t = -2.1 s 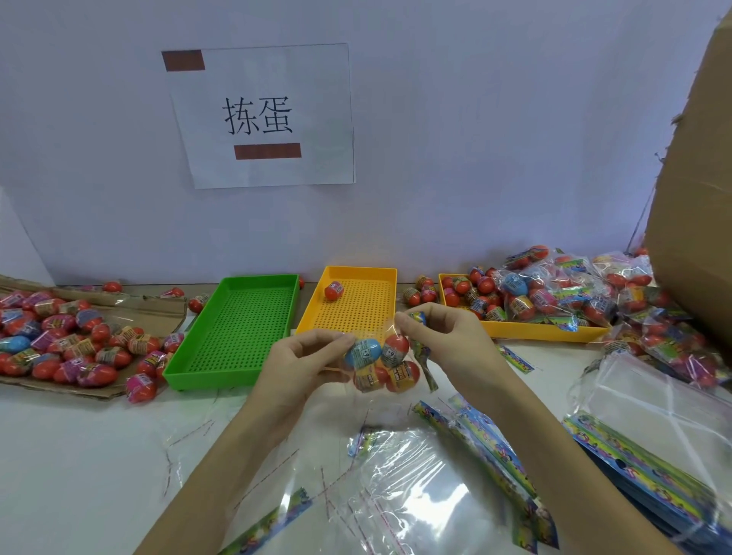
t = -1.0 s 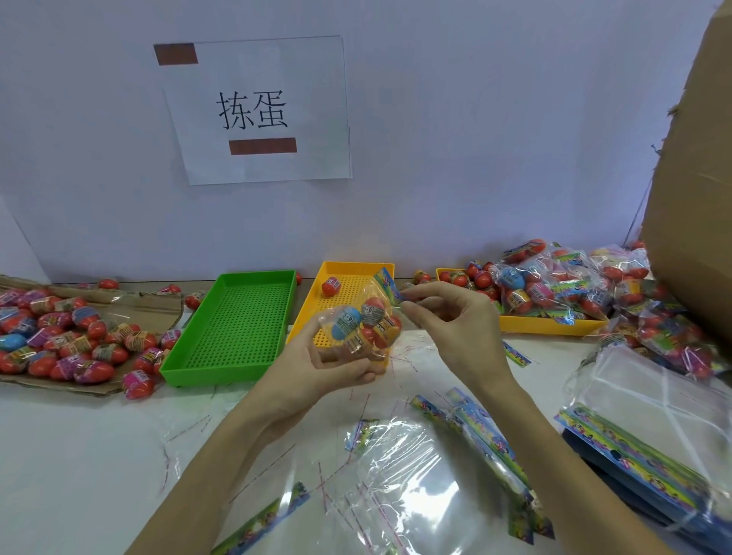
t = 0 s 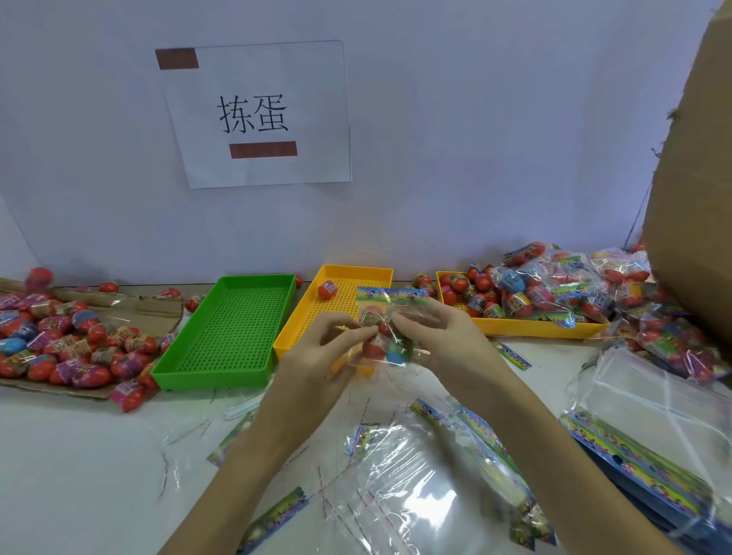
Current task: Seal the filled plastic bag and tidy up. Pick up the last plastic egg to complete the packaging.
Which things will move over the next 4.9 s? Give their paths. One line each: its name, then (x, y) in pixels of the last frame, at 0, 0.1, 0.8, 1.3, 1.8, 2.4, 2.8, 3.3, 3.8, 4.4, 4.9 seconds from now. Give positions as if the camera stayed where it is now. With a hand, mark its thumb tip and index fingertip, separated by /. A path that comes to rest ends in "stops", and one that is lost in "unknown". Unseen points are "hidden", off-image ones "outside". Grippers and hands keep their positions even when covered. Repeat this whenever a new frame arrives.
clear bag of red and blue eggs: (385, 330) (393, 324) (375, 330) (507, 256) stops
clear bag with colorful header: hidden hidden hidden hidden (392, 461) (351, 371) (360, 359) (363, 355) (357, 383) stops
left hand: (352, 352)/(369, 320) (348, 358)/(368, 307) (345, 337)/(339, 314) (319, 320)/(332, 324) (303, 312)/(323, 329) (359, 345)/(335, 306) (353, 337)/(341, 307) (345, 336)/(356, 335) (351, 337)/(361, 330) (373, 367)/(359, 321) (375, 366)/(369, 325)
right hand: (395, 314)/(387, 309) (401, 314)/(397, 300) (386, 323)/(385, 315) (418, 310)/(409, 302) (300, 449)/(294, 443) (389, 325)/(391, 328) (401, 307)/(393, 314) (416, 292)/(408, 292) (363, 336)/(367, 314) (373, 340)/(377, 340) (370, 349)/(377, 353)

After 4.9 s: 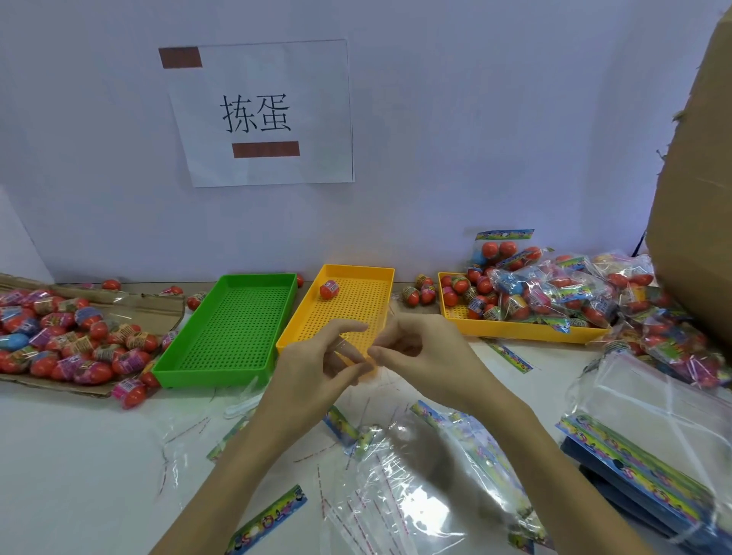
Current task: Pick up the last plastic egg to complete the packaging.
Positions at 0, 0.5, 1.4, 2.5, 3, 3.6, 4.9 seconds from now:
clear bag with colorful header: (359, 380) (368, 377) (319, 355) (349, 388) (351, 392) (348, 377) (356, 388)
red egg with pink wrapper: (328, 291) (328, 291) (328, 291) (352, 336) (342, 360) (331, 387) hidden
left hand: (375, 367)/(369, 326) (394, 394)/(378, 323) (335, 347)/(322, 333) (377, 362)/(368, 341) (367, 364)/(365, 346) (362, 343)/(353, 331) (379, 370)/(372, 332)
right hand: (370, 350)/(377, 354) (370, 344)/(378, 341) (357, 282)/(341, 268) (362, 338)/(364, 317) (350, 350)/(341, 367) (478, 306)/(476, 302) (375, 347)/(368, 331)

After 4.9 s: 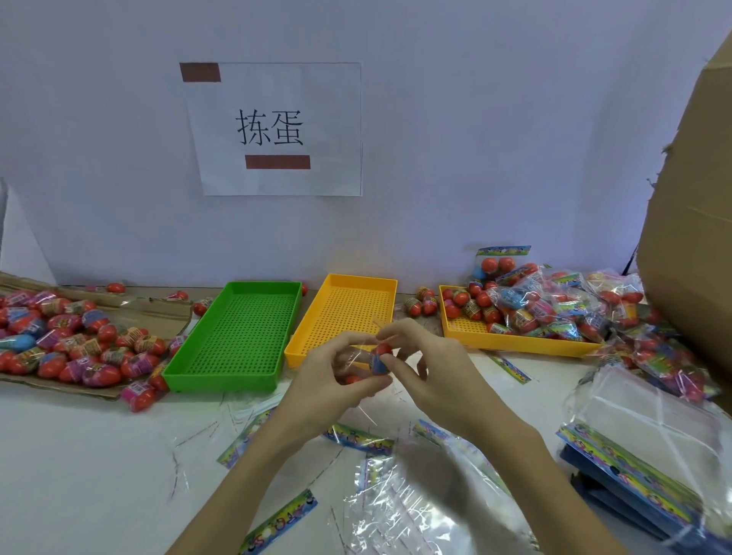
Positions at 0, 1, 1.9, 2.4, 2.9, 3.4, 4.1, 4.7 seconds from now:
red egg with blue wrapper: (381, 359) (375, 406) (375, 410) (376, 407) (379, 412) (379, 407) (374, 414) (372, 416)
red egg with green wrapper: hidden hidden hidden (400, 310) (382, 329) (396, 325) (380, 337) (375, 346)
left hand: (388, 378)/(381, 341) (387, 364)/(380, 337) (382, 369)/(373, 342) (384, 365)/(375, 340) (391, 367)/(383, 334) (388, 362)/(379, 328) (391, 362)/(379, 327) (395, 367)/(385, 331)
right hand: (384, 356)/(377, 340) (375, 356)/(377, 370) (489, 323)/(486, 323) (393, 318)/(401, 291) (381, 338)/(378, 312) (389, 334)/(391, 309) (380, 340)/(383, 320) (383, 348)/(378, 328)

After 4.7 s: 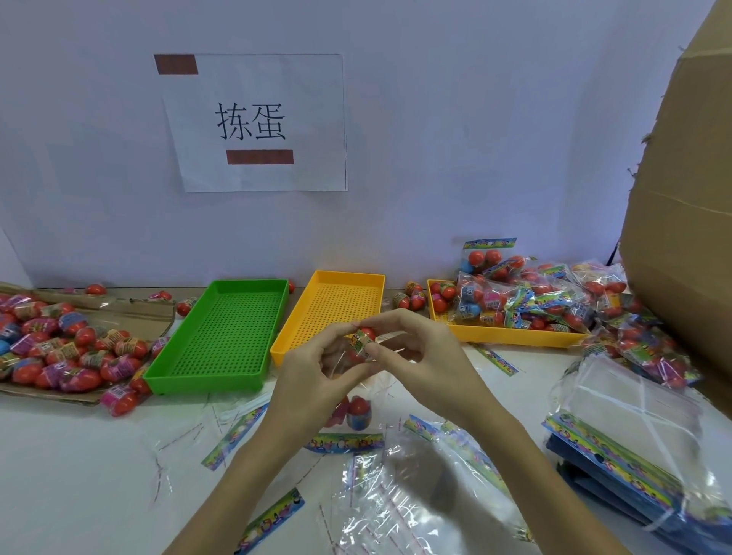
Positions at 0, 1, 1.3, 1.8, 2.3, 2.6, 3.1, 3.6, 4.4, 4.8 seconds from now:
clear bag with colorful header: (351, 396) (356, 384) (344, 373) (343, 372) (349, 369) (353, 373) (359, 374) (356, 368) (368, 371) (376, 392)
red egg with pink wrapper: (336, 412) (342, 404) (330, 392) (329, 390) (336, 389) (341, 395) (344, 397) (339, 392) (357, 389) (361, 412)
red egg with blue wrapper: (358, 413) (369, 405) (354, 389) (354, 388) (360, 384) (364, 389) (365, 392) (364, 386) (383, 385) (389, 410)
red egg with green wrapper: (360, 342) (356, 357) (334, 348) (334, 348) (339, 348) (349, 354) (354, 357) (346, 349) (353, 357) (363, 375)
red egg with brown wrapper: hidden hidden hidden hidden (410, 302) (374, 324) (377, 350) (371, 353) (376, 354) (388, 374)
left hand: (381, 362)/(370, 327) (378, 360)/(380, 339) (356, 345)/(357, 337) (350, 344)/(352, 339) (360, 344)/(358, 332) (370, 357)/(365, 330) (372, 364)/(372, 332) (364, 346)/(365, 320) (342, 335)/(349, 332) (358, 344)/(359, 348)
right hand: (368, 344)/(363, 324) (367, 339)/(362, 339) (431, 294)/(413, 285) (453, 289)/(444, 278) (416, 302)/(410, 286) (381, 327)/(379, 306) (382, 342)/(373, 336) (383, 334)/(374, 314) (394, 332)/(392, 337) (389, 331)/(406, 323)

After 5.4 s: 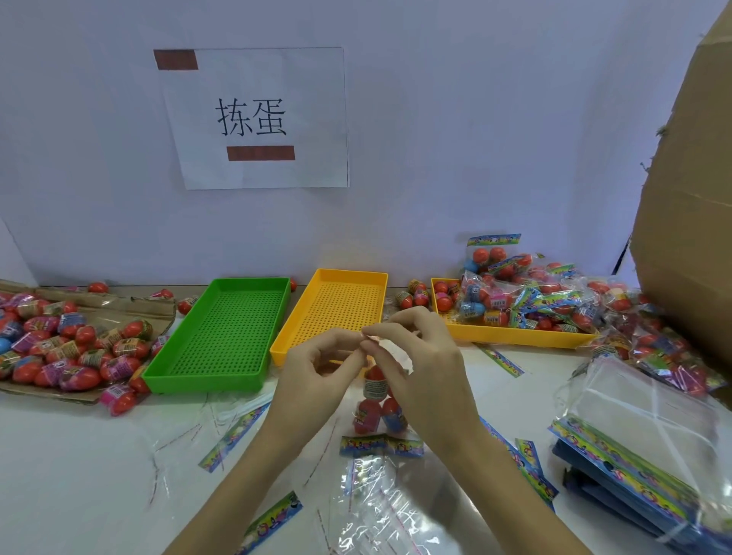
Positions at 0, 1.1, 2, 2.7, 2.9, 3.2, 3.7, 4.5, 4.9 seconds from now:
clear bag with colorful header: (381, 397) (379, 399) (377, 401) (376, 410) (374, 405) (344, 374) (333, 373) (347, 376) (364, 378)
red egg with pink wrapper: (367, 417) (363, 419) (363, 420) (363, 432) (359, 425) (329, 390) (316, 386) (330, 392) (350, 394)
red egg with blue wrapper: (395, 415) (391, 415) (391, 418) (391, 426) (387, 422) (355, 388) (342, 388) (356, 390) (376, 392)
red egg with green wrapper: (374, 382) (372, 383) (371, 385) (372, 392) (366, 386) (339, 360) (330, 359) (341, 361) (354, 361)
red egg with brown wrapper: hidden (391, 379) hidden hidden (387, 385) (361, 357) (352, 357) (364, 360) (377, 359)
thin adhesive backing strip: hidden hidden hidden hidden (384, 340) (414, 321) (404, 357) hidden hidden
left hand: (362, 350)/(372, 346) (357, 347)/(369, 345) (359, 346)/(370, 344) (360, 354)/(374, 346) (347, 351)/(362, 352) (315, 328)/(326, 322) (307, 325)/(317, 318) (327, 327)/(324, 325) (338, 342)/(338, 338)
right hand: (372, 340)/(372, 328) (392, 336)/(390, 324) (372, 350)/(370, 333) (376, 346)/(374, 340) (401, 327)/(395, 325) (449, 315)/(451, 310) (408, 336)/(422, 357) (380, 343)/(373, 340) (391, 337)/(384, 336)

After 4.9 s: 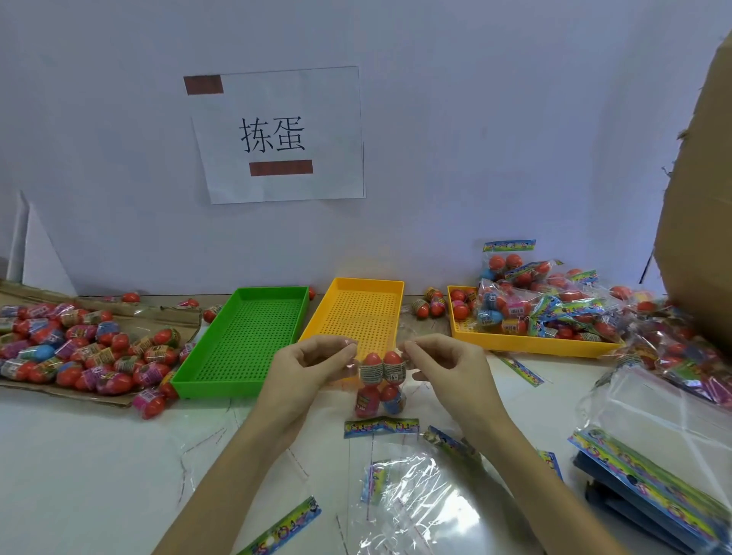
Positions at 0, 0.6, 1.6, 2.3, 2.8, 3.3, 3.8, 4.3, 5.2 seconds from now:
clear bag with colorful header: (381, 386) (382, 393) (377, 391) (370, 383) (376, 376) (379, 395) (381, 445) (375, 434) (375, 367)
red egg with pink wrapper: (367, 402) (367, 409) (361, 404) (355, 396) (360, 390) (376, 419) (370, 472) (370, 454) (384, 389)
red egg with blue wrapper: (392, 399) (393, 404) (386, 402) (380, 396) (385, 384) (391, 395) (396, 449) (391, 427) (386, 361)
red egg with green wrapper: (371, 368) (370, 371) (367, 372) (363, 365) (365, 355) (358, 389) (361, 432) (353, 418) (356, 375)
red egg with brown wrapper: (393, 367) (394, 370) (388, 372) (385, 366) (387, 353) (370, 369) (386, 418) (375, 403) (360, 352)
left hand: (355, 350)/(355, 346) (350, 359)/(349, 354) (330, 359)/(348, 358) (348, 366)/(347, 349) (350, 358)/(346, 361) (377, 361)/(376, 338) (400, 402)/(408, 389) (388, 384)/(396, 386) (364, 345)/(363, 339)
right hand: (407, 345)/(400, 344) (410, 350)/(404, 339) (420, 364)/(403, 359) (400, 364)/(397, 351) (405, 351)/(401, 330) (394, 365)/(389, 368) (400, 347)/(388, 363) (417, 360)/(412, 357) (412, 324)/(403, 367)

